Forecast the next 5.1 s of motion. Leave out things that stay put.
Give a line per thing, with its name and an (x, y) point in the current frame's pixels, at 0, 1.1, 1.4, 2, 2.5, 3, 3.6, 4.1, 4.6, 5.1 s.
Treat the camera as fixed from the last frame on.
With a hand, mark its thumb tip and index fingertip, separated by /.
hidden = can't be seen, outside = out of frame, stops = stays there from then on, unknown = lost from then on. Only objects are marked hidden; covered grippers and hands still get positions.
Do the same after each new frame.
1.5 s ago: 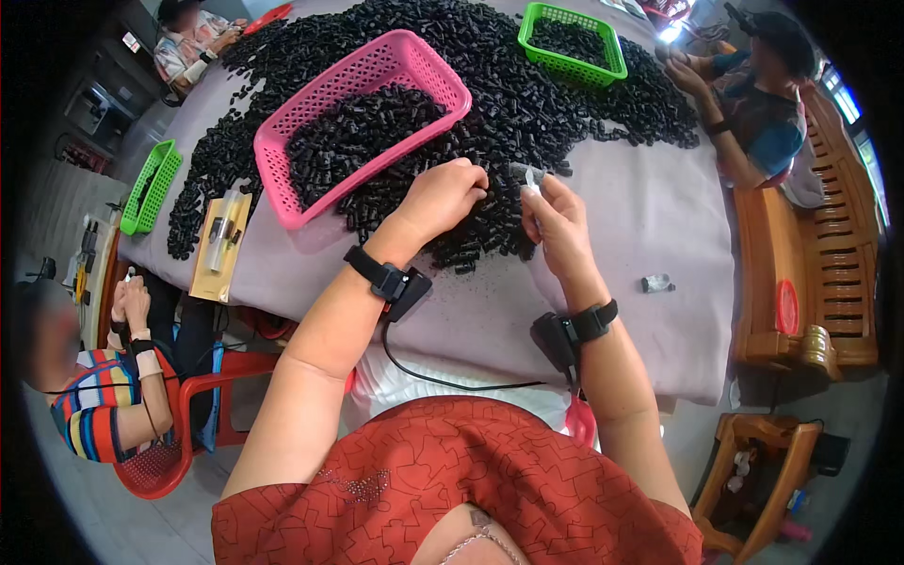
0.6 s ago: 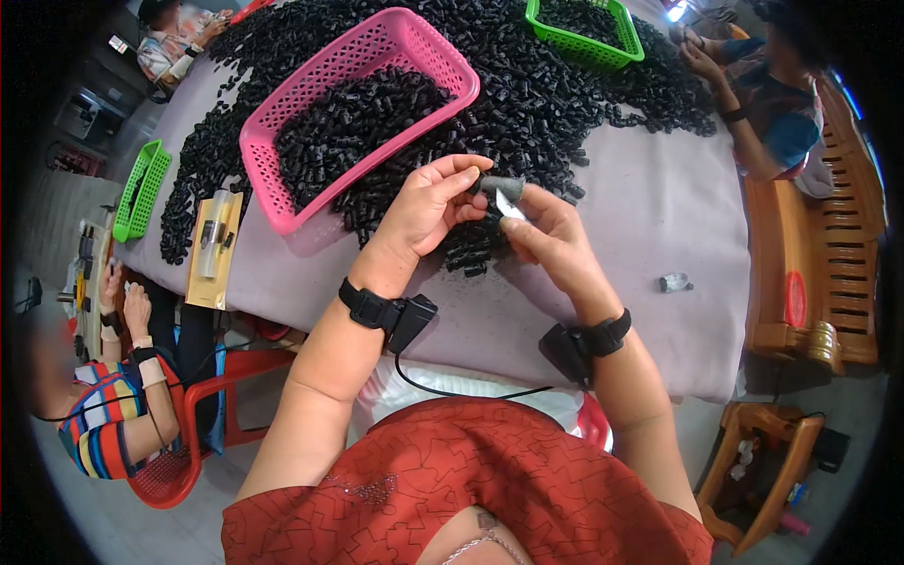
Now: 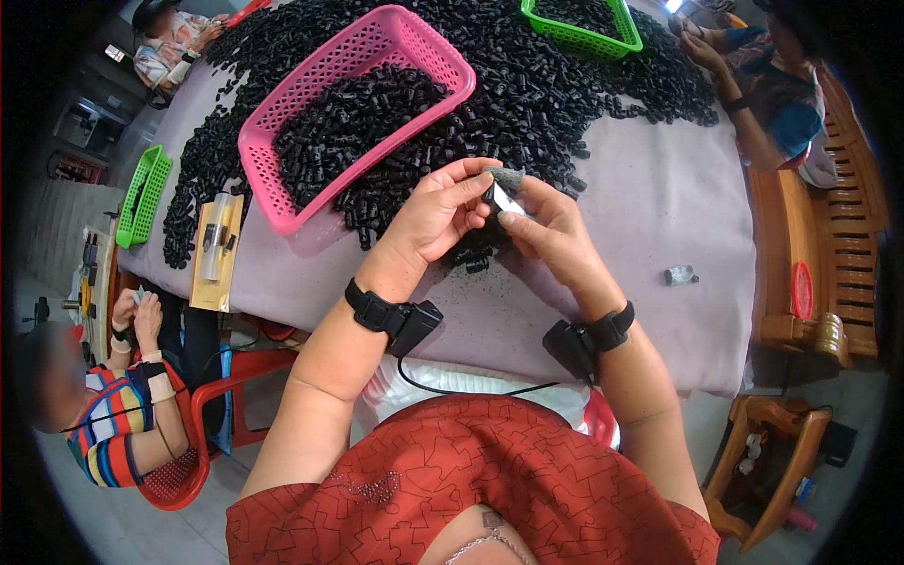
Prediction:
small trimming knife: (508, 205) (505, 211) (513, 198) (524, 192) (525, 191) (524, 189) (515, 198) (503, 210) (505, 209) (510, 203)
small black plastic part: (490, 194) (488, 196) (484, 186) (476, 181) (496, 185) (495, 181) (487, 183) (493, 191) stops
left hand: (483, 176)/(497, 166) (480, 178)/(501, 168) (474, 171)/(494, 161) (466, 169)/(478, 162) (477, 180)/(493, 163) (477, 176)/(484, 167) (474, 169)/(484, 163) (480, 178)/(495, 161) (481, 176)/(500, 163) (483, 178)/(502, 166)
right hand: (502, 217)/(494, 180) (503, 223)/(487, 189) (509, 207)/(495, 182) (518, 198)/(507, 186) (519, 197)/(507, 186) (518, 197)/(510, 188) (509, 206)/(502, 174) (500, 222)/(489, 179) (505, 219)/(488, 178) (506, 212)/(492, 181)

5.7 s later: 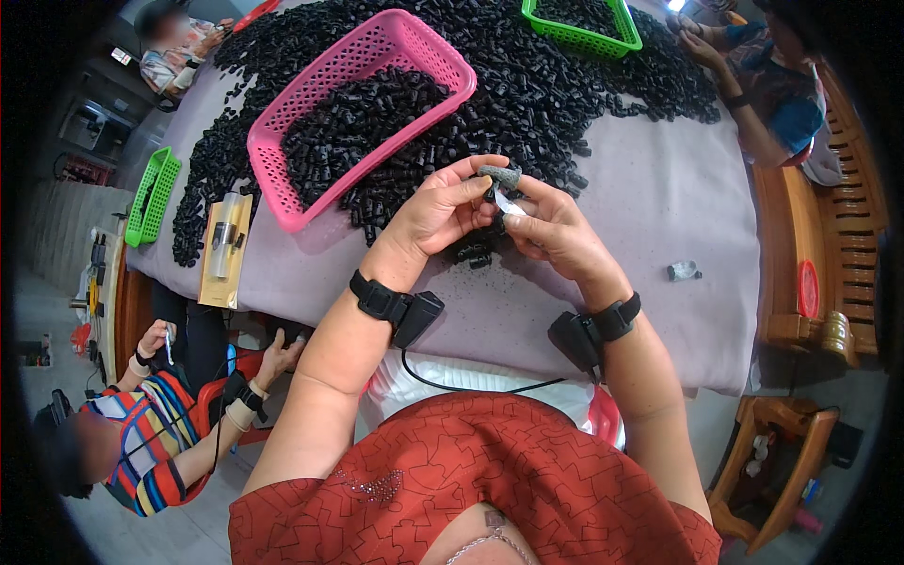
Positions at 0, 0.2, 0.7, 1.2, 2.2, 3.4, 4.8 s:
small trimming knife: (508, 206) (513, 201) (511, 205) (517, 205) (527, 183) (528, 188) (509, 207)
left hand: (484, 176)/(503, 160) (487, 179)/(505, 162) (488, 179)/(504, 161) (495, 178)/(511, 161) (415, 129)/(411, 119) (482, 197)/(487, 180) (485, 177)/(500, 165)
right hand: (507, 215)/(491, 179) (510, 210)/(495, 178) (507, 214)/(492, 180) (514, 217)/(498, 178) (521, 186)/(507, 173) (523, 190)/(518, 192) (505, 218)/(495, 173)

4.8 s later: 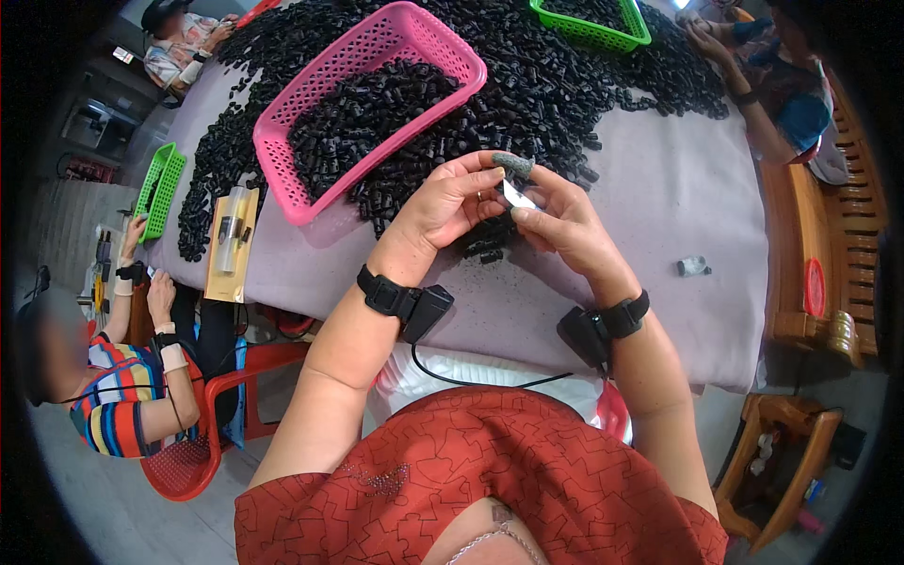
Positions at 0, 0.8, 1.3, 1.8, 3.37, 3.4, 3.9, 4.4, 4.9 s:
small trimming knife: (518, 199) (519, 199) (541, 178) (536, 180) (518, 199) (520, 198) (518, 202) (533, 189) (543, 177)
small black plastic part: (503, 186) (500, 186) (491, 167) (488, 165) (501, 185) (501, 185) (502, 188) (511, 179) hidden
left hand: (494, 169)/(508, 158) (492, 170)/(512, 159) (484, 161)/(501, 149) (479, 154)/(494, 146) (492, 171)/(514, 155) (492, 170)/(514, 155) (496, 171)/(516, 156) (501, 169)/(510, 150) (404, 116)/(406, 104)
right hand: (514, 211)/(503, 166) (516, 211)/(500, 171) (535, 182)/(526, 176) (531, 183)/(523, 181) (518, 209)/(501, 179) (519, 208)/(501, 180) (515, 211)/(499, 172) (527, 196)/(513, 180) (536, 178)/(536, 183)

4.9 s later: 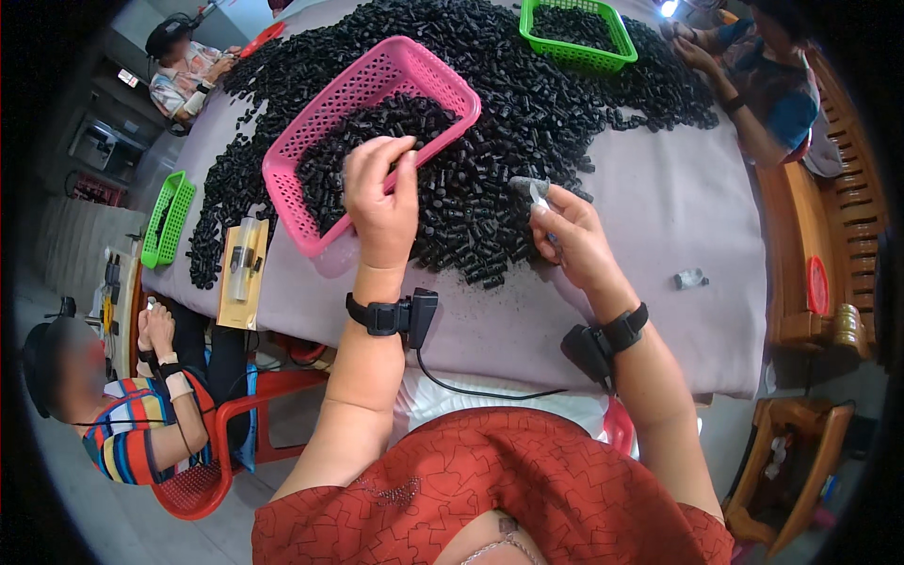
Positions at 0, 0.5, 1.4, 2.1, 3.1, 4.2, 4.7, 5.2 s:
small trimming knife: (540, 203) (537, 204) (537, 205) (527, 207) (516, 226) (515, 229) (516, 231) (534, 207)
small black plastic part: hidden hidden (454, 193) (494, 198) (497, 207) (497, 218) (498, 219) (492, 198)
left hand: (406, 152)/(408, 140) (466, 197)/(465, 166) (457, 201)/(460, 180) (483, 191)/(491, 173) (489, 198)/(508, 177) (490, 204)/(512, 183) (493, 205)/(513, 182) (482, 192)/(499, 180)
right hand: (533, 205)/(534, 210) (533, 207)/(529, 212) (532, 208)/(527, 212) (523, 216)/(512, 202) (516, 236)/(500, 193) (517, 238)/(498, 205) (517, 239)/(497, 208) (529, 213)/(515, 194)

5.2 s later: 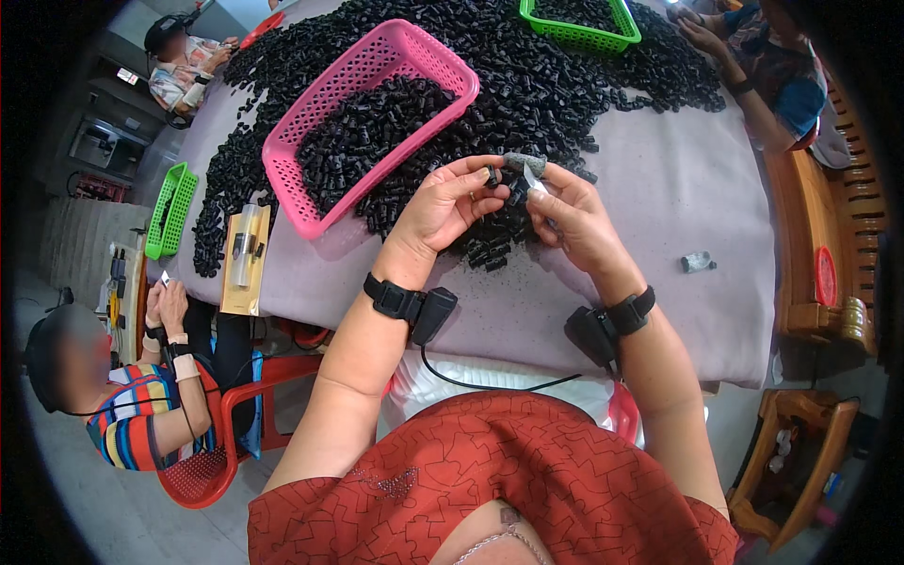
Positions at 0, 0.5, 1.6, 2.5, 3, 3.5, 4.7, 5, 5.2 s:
small trimming knife: (535, 185) (533, 184) (522, 198) (536, 182) (532, 184) (530, 186) (520, 196) (515, 203) (516, 204)
small black plastic part: (493, 177) (488, 174) (504, 195) hidden hidden hidden hidden hidden hidden
small black plastic part: hidden hidden hidden hidden hidden (482, 182) (500, 176) (506, 186) (508, 186)
left hand: (482, 171)/(499, 158) (479, 164)/(496, 154) (495, 181)/(514, 157) (468, 169)/(464, 154) (476, 204)/(479, 180) (488, 192)/(486, 173) (488, 169)/(495, 166) (496, 178)/(507, 178) (496, 178)/(507, 179)
right hand: (530, 190)/(515, 172) (529, 190)/(517, 174) (519, 211)/(501, 180) (531, 186)/(520, 178) (527, 191)/(515, 182) (526, 192)/(514, 183) (518, 204)/(508, 168) (514, 210)/(502, 170) (516, 213)/(500, 171)

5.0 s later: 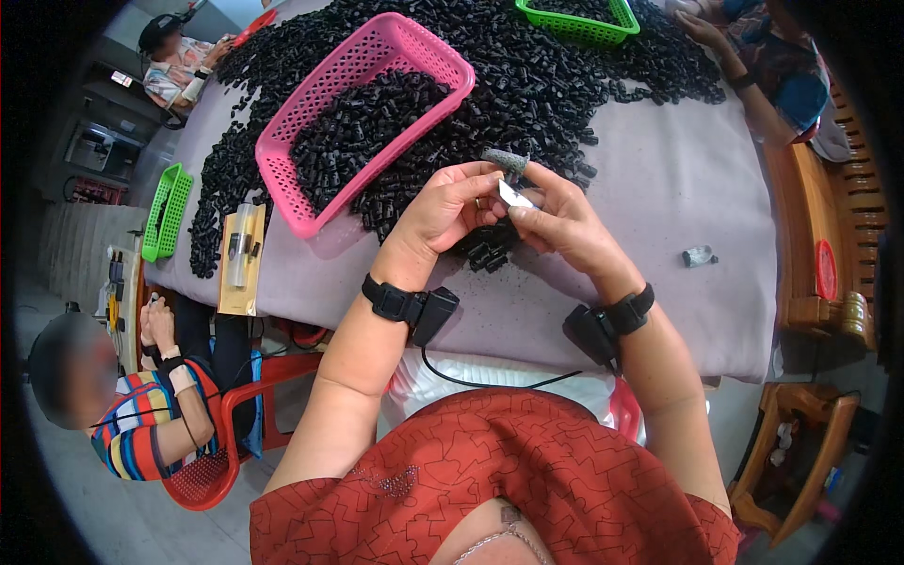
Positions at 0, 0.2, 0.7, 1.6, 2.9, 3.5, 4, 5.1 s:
small trimming knife: (514, 198) (515, 200) (521, 191) (527, 186) (510, 204) (512, 200) (513, 204) (530, 183)
small black plastic part: (504, 181) (506, 181) (505, 189) (487, 171) hidden (497, 186) (496, 186) hidden
left hand: (494, 173)/(505, 173) (494, 173)/(505, 173) (494, 176)/(508, 175) (476, 160)/(486, 155) unknown
right hand: (513, 205)/(500, 164) (515, 209)/(498, 166) (517, 202)/(500, 180) (521, 193)/(506, 176) (511, 213)/(493, 177) (513, 209)/(496, 182) (516, 210)/(495, 182) (526, 190)/(510, 172)

